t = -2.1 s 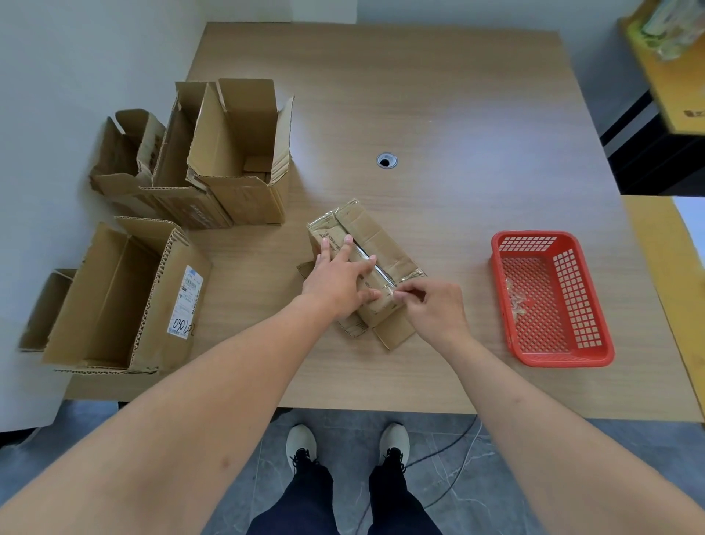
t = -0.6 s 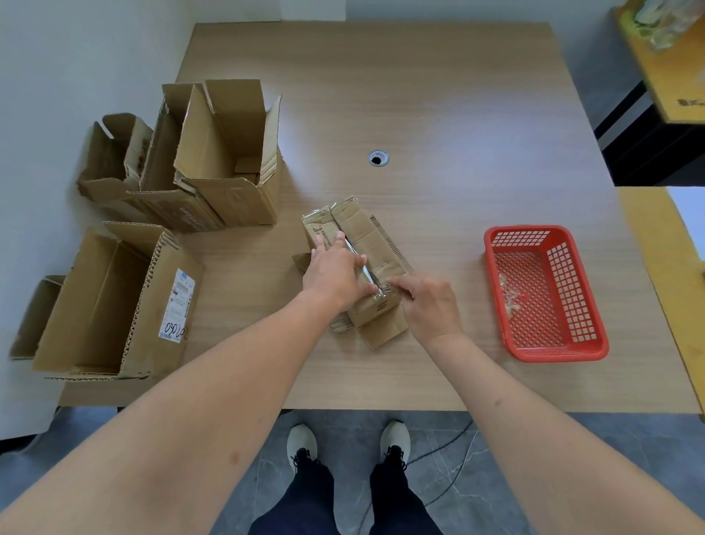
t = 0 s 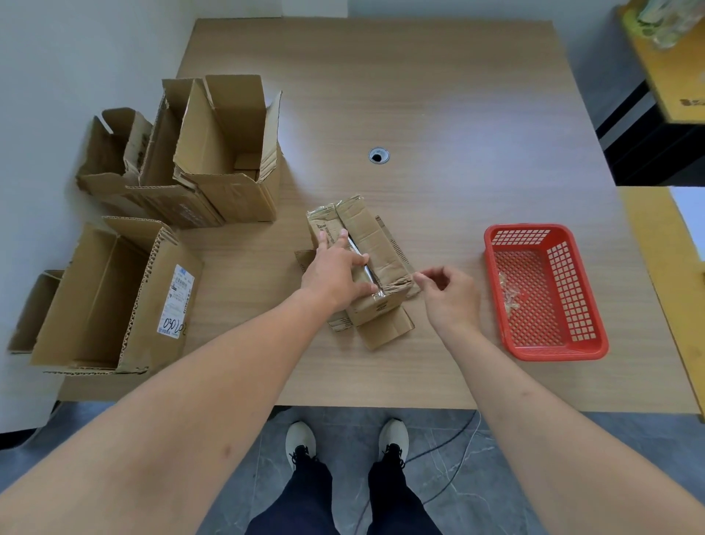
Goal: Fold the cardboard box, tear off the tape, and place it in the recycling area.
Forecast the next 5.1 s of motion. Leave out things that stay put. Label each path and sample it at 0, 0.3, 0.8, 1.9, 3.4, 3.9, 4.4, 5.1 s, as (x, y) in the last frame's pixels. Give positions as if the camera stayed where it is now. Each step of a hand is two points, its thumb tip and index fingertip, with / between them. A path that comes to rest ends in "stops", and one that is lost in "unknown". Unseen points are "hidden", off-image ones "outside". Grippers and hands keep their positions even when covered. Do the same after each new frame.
small taped cardboard box: (359, 265) (361, 266) (363, 268) (373, 276) (415, 294) (365, 294) (364, 293) (359, 287)
strip of clear tape: (405, 283) (402, 286) (402, 292) (426, 297) (511, 306) stops
left hand: (376, 288)/(366, 254) (377, 291)/(369, 257) (381, 293)/(372, 259) (409, 307)/(381, 270) (451, 298)/(420, 268) (401, 304)/(399, 279) (414, 296)/(400, 279) (406, 296)/(395, 280)
right hand: (413, 277)/(417, 279) (409, 281)/(411, 279) (405, 297)/(402, 280) (425, 301)/(445, 289) (448, 304)/(446, 283) (423, 306)/(424, 285) (432, 301)/(430, 290) (425, 299)/(425, 291)

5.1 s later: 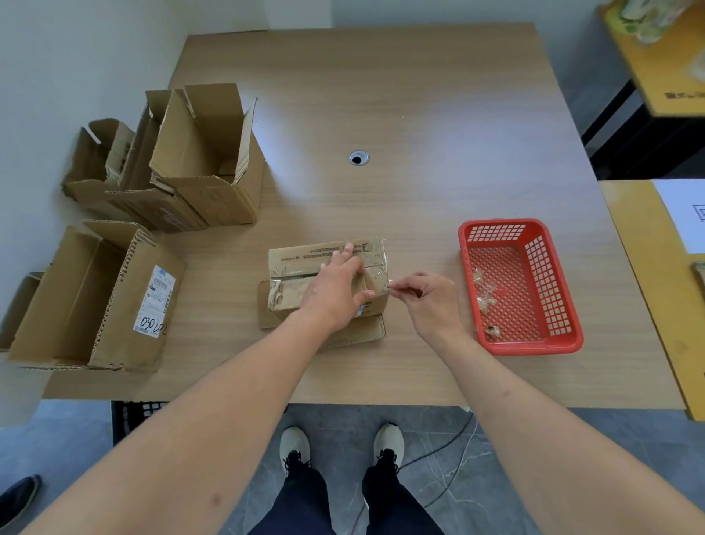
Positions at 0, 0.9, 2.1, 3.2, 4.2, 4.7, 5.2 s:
small taped cardboard box: (327, 282) (323, 284) (323, 281) (324, 278) (325, 279) (319, 273) (313, 266)
scrap of clear tape: (388, 282) (378, 273) (378, 270) (380, 253) (384, 251) (376, 258) (367, 253)
left hand: (373, 291)/(363, 276) (367, 294)/(360, 277) (364, 293)/(361, 256) (363, 291)/(364, 259) (363, 291)/(363, 259) (356, 289)/(360, 258) (357, 281)/(358, 261)
right hand: (392, 294)/(392, 286) (379, 277)/(381, 262) (386, 281)/(379, 274) (385, 265)/(379, 258) (387, 253)/(384, 249) (379, 270)/(376, 254) (369, 265)/(376, 256)

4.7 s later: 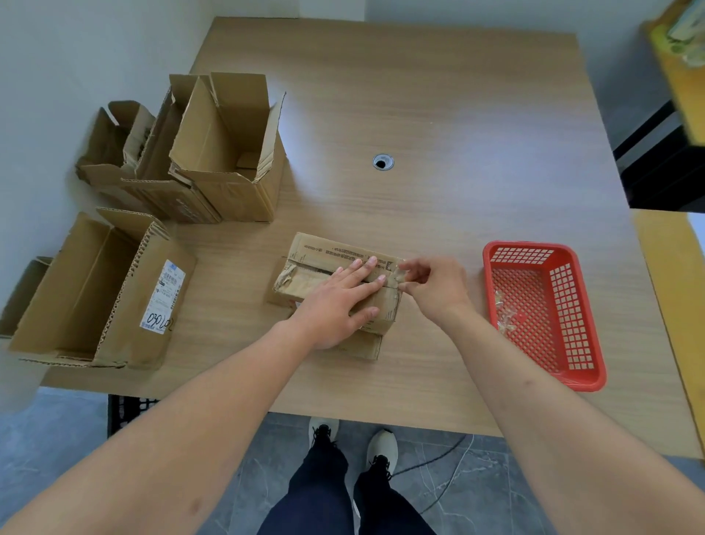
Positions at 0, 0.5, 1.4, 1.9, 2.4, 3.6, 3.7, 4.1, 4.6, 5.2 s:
small taped cardboard box: (338, 286) (332, 277) (340, 280) (340, 279) (341, 279) (401, 292) (401, 294) (392, 293) (373, 287) (372, 276)
scrap of clear tape: (400, 276) (396, 273) (405, 266) (397, 265) (404, 260) (504, 303) (503, 302) (506, 317) stops
left hand: (376, 307)/(382, 273) (377, 298)/(379, 276) (387, 294)/(388, 267) (388, 294)/(389, 267) (388, 296)/(389, 267) (445, 302)/(441, 266) (447, 301)/(437, 273) (434, 300)/(431, 273) (426, 320)/(412, 271) (427, 301)/(416, 257)
right hand: (400, 288)/(399, 271) (391, 282)/(399, 273) (407, 263)/(416, 264) (391, 263)/(405, 262) (405, 259)/(403, 253) (519, 311)/(517, 306) (516, 308)/(512, 303) (456, 302)/(448, 292) (431, 307)/(431, 293) (436, 288)/(435, 284)

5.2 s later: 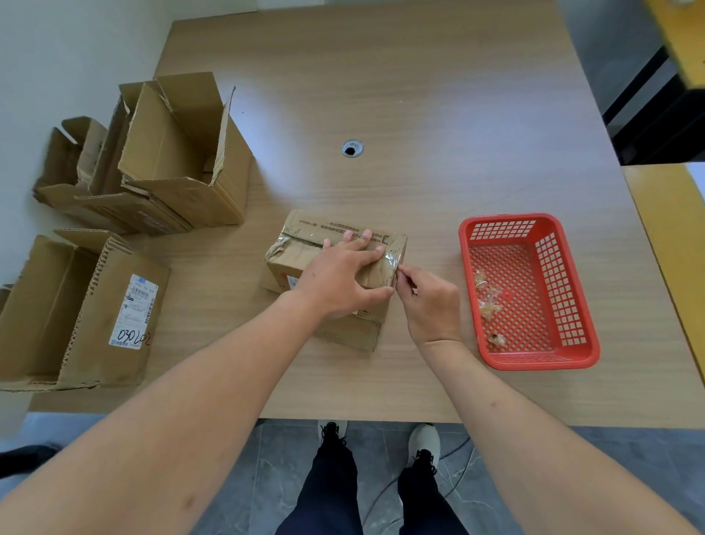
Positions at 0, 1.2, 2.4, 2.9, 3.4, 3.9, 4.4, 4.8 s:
left hand: (392, 289)/(382, 244) (392, 295)/(379, 244) (387, 313)/(376, 258) (385, 316)/(375, 261) (386, 315)/(375, 261) (385, 315)/(376, 261) (385, 314)/(376, 260) (381, 318)/(376, 262)
right hand: (405, 274)/(403, 270) (402, 268)/(402, 261) (394, 291)/(396, 280) (398, 295)/(402, 299) (394, 294)/(393, 285) (402, 287)/(407, 291) (397, 288)/(398, 277) (398, 289)/(404, 276)

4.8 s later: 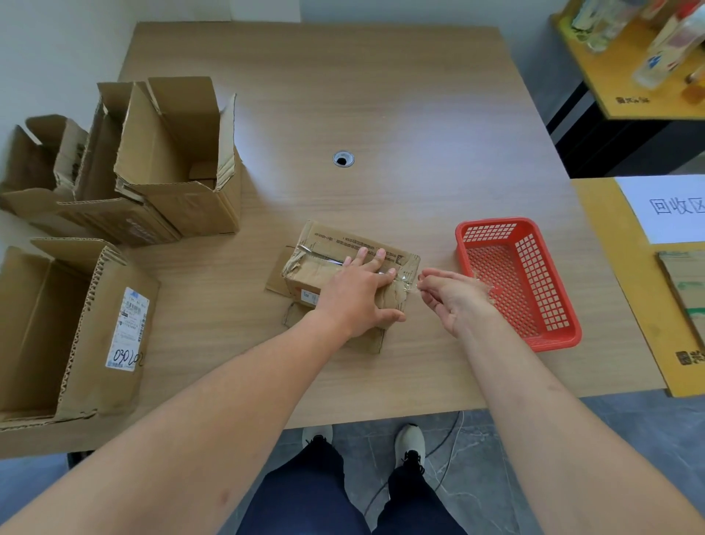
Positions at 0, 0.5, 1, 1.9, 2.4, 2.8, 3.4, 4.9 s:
small taped cardboard box: (348, 277) (346, 276) (355, 265) (384, 253) (393, 264) (394, 262) (397, 270) (382, 283)
left hand: (407, 314)/(393, 263) (409, 302)/(395, 266) (381, 312)/(396, 280) (381, 293)/(342, 238) (368, 298)/(344, 252) (362, 285)/(342, 245) (361, 292)/(368, 251) (381, 306)/(376, 263)
right hand: (416, 287)/(422, 274) (415, 289)/(409, 281) (401, 296)/(397, 297) (388, 272)/(385, 278) (389, 281)/(377, 288) (375, 282)/(368, 280) (398, 268)/(394, 260) (378, 265)/(386, 263)

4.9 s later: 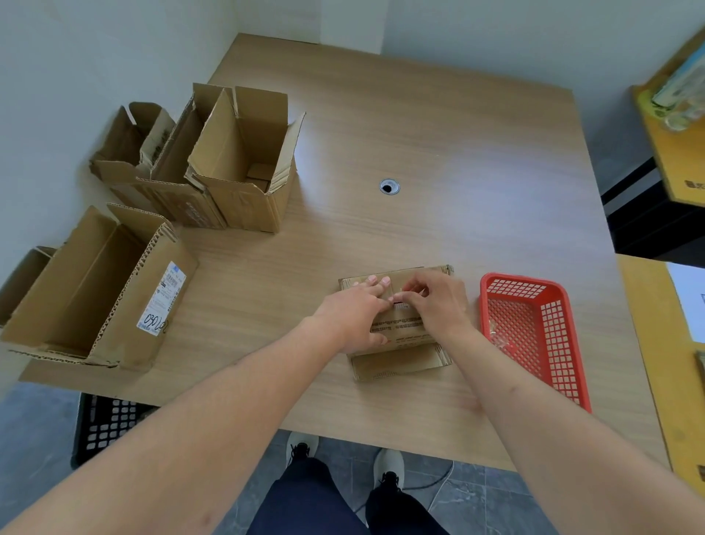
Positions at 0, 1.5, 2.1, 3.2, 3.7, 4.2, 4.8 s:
left hand: (390, 335)/(395, 293) (389, 336)/(395, 296) (382, 332)/(392, 300) (405, 335)/(406, 302) (411, 330)/(410, 303) (418, 330)/(418, 295) (430, 335)/(441, 296)
right hand: (396, 296)/(405, 296) (421, 298)/(423, 300) (433, 304)/(431, 294) (444, 312)/(425, 278) (435, 304)/(440, 302) (457, 300)/(462, 300) (462, 299)/(469, 300)

